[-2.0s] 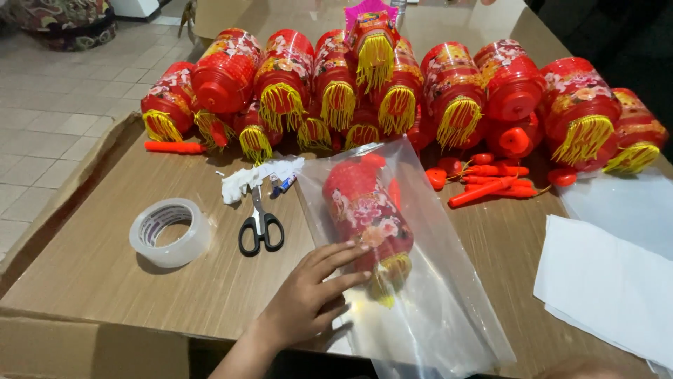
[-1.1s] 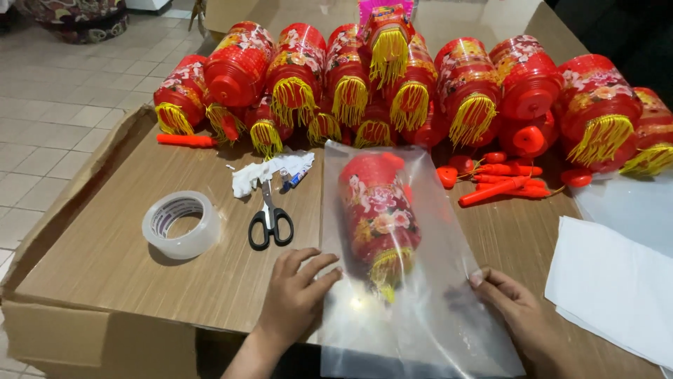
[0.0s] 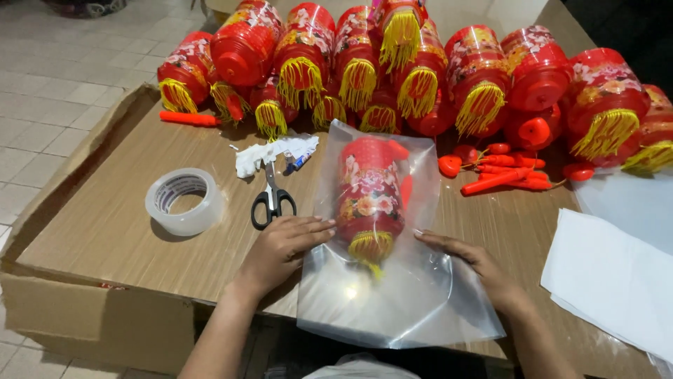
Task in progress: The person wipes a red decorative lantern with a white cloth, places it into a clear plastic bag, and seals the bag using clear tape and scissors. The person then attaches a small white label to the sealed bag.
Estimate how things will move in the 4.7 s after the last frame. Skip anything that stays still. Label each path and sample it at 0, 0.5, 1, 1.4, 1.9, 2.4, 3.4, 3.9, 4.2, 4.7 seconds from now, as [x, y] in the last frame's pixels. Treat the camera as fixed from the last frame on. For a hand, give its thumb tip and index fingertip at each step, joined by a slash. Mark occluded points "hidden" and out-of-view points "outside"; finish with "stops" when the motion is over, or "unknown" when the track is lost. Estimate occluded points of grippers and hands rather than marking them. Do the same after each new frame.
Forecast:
clear plastic bag with red lantern: [375, 218] [379, 223] [373, 214] [376, 200] [375, 195] stops
roll of clear tape: [185, 201] [185, 201] [185, 201] [185, 201] [185, 201] [185, 201] [182, 201] [233, 214] [305, 275] [394, 299]
left hand: [311, 250]/[334, 236] [320, 281]/[333, 257] [309, 272]/[319, 250] [302, 217]/[310, 217] [308, 192]/[307, 210] [310, 200]/[291, 185] [234, 209]/[209, 183] [235, 248]/[218, 222] [340, 330]/[317, 305] [371, 284]/[369, 262]
right hand: [445, 259]/[420, 241] [458, 301]/[436, 279] [469, 268]/[437, 272] [471, 238]/[456, 239] [460, 226]/[449, 230] [467, 229]/[465, 236] [431, 299]/[451, 264] [364, 320]/[360, 292] [355, 307]/[339, 267] [398, 307]/[383, 287]

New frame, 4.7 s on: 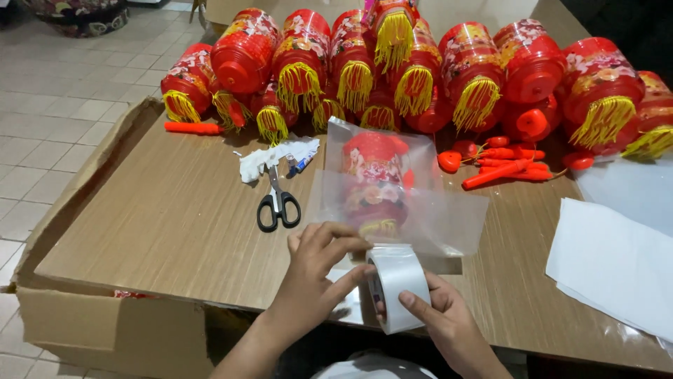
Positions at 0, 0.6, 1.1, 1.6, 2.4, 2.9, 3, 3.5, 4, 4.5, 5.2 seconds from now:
roll of clear tape: [397, 287] [391, 293] [390, 294] [388, 299] [385, 293] [384, 296] [382, 296] [358, 291] [362, 290] [362, 282] [262, 290]
left hand: [374, 271]/[371, 251] [395, 255]/[386, 252] [388, 230]/[386, 246] [385, 239]/[399, 248] [366, 257]/[388, 227] [385, 259]/[390, 236] [385, 262]/[390, 237] [361, 252]/[364, 244] [361, 259]/[367, 258] [353, 309]/[379, 288] [247, 256]/[241, 253]
right hand: [401, 294]/[387, 276] [392, 305]/[383, 280] [395, 302]/[397, 284] [398, 247]/[401, 244] [391, 239]/[399, 241] [391, 239]/[401, 241] [390, 242]/[399, 242] [375, 269]/[392, 241] [355, 318]/[353, 311] [361, 310]/[352, 302] [300, 264]/[288, 258]

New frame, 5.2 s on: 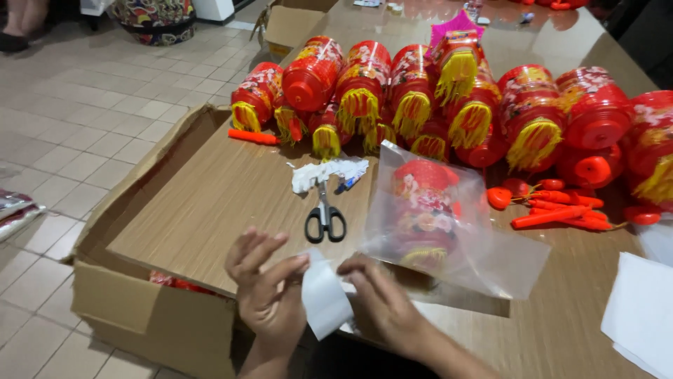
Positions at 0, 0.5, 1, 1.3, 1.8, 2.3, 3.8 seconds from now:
roll of clear tape: [326, 297] [272, 292] [268, 272] [267, 274] [360, 304] [422, 313] [418, 306]
black-handled scissors: [324, 211] [326, 208] [318, 219] [312, 250] [480, 281] [553, 329] [577, 277]
left hand: [309, 263]/[306, 259] [245, 256]/[250, 255] [244, 243]/[248, 242] [244, 243]/[247, 241] [365, 261]/[368, 257] [438, 266]/[449, 265] [424, 322]/[378, 235]
right hand: [354, 278]/[339, 270] [318, 229]/[325, 216] [311, 236]/[326, 207] [317, 263]/[331, 262] [472, 329]/[500, 302] [539, 375]/[557, 311] [549, 308]/[567, 267]

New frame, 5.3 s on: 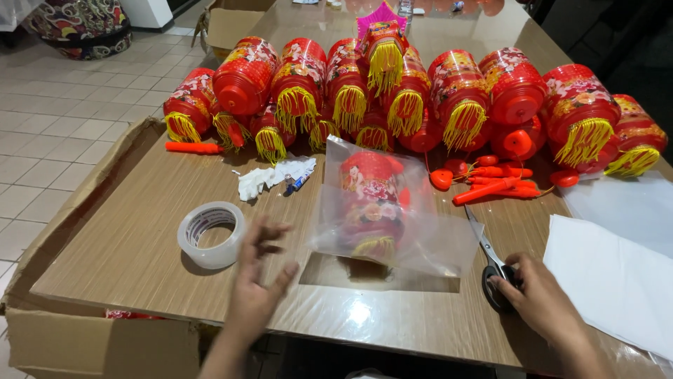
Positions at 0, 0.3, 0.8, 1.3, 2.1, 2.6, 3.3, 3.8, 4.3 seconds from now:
clear plastic bag with red lantern: [376, 207] [376, 207] [376, 207] [377, 209] [369, 208] [368, 205] [368, 206] [365, 228] [363, 229]
strip of clear tape: hidden [373, 265] [385, 272] [407, 187] [364, 169] [369, 193] [362, 196] [360, 211] [358, 208]
left hand: [290, 263]/[263, 214] [313, 274]/[367, 235] [333, 271]/[374, 244] [394, 265]/[389, 223] [379, 240]/[366, 199] [375, 236]/[359, 197] [375, 238]/[357, 200] [359, 207]/[354, 167] [353, 201]/[357, 168]
right hand: [494, 274]/[506, 265] [436, 257]/[428, 234] [398, 294]/[392, 286] [421, 194]/[414, 174] [358, 149]/[352, 131] [372, 188]/[371, 178] [369, 198]/[370, 182] [369, 224]/[370, 211] [367, 215]/[365, 207]

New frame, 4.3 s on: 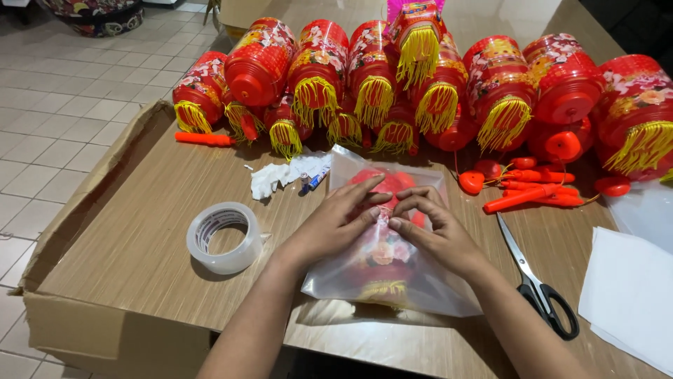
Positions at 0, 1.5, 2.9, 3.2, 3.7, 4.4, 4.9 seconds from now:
clear plastic bag with red lantern: [386, 238] [387, 237] [407, 245] stops
left hand: [380, 213]/[385, 175] [359, 236]/[338, 206] [417, 272]/[412, 234] [416, 270]/[412, 233] [410, 265]/[407, 210] [277, 188]/[273, 175] [304, 158]/[307, 158]
right hand: [393, 227]/[390, 217] [467, 239]/[466, 229] [412, 211]/[389, 195] [409, 203]/[389, 189] [418, 199]/[399, 177] [503, 211]/[503, 198] [500, 213]/[499, 202]

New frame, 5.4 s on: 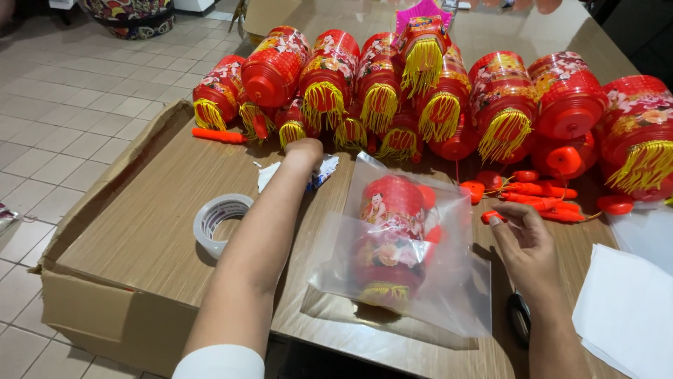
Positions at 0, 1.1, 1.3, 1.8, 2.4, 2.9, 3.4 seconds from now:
small white label: hidden [326, 142] [324, 128] [310, 134] [361, 167] [408, 244] [423, 261]
small white paper square: hidden [333, 148] [333, 141] [339, 199] stops
left hand: [315, 169]/[313, 160] [326, 147]/[325, 137] [325, 131]/[327, 124] [303, 133]/[312, 133] [373, 173]/[374, 169] [417, 244]/[413, 235] [423, 265]/[419, 254]
right hand: [494, 220]/[495, 210] [493, 221]/[491, 213] [490, 221]/[489, 212] [486, 223]/[485, 214] [458, 230]/[456, 216] [427, 259]/[425, 242] [429, 264]/[421, 254]

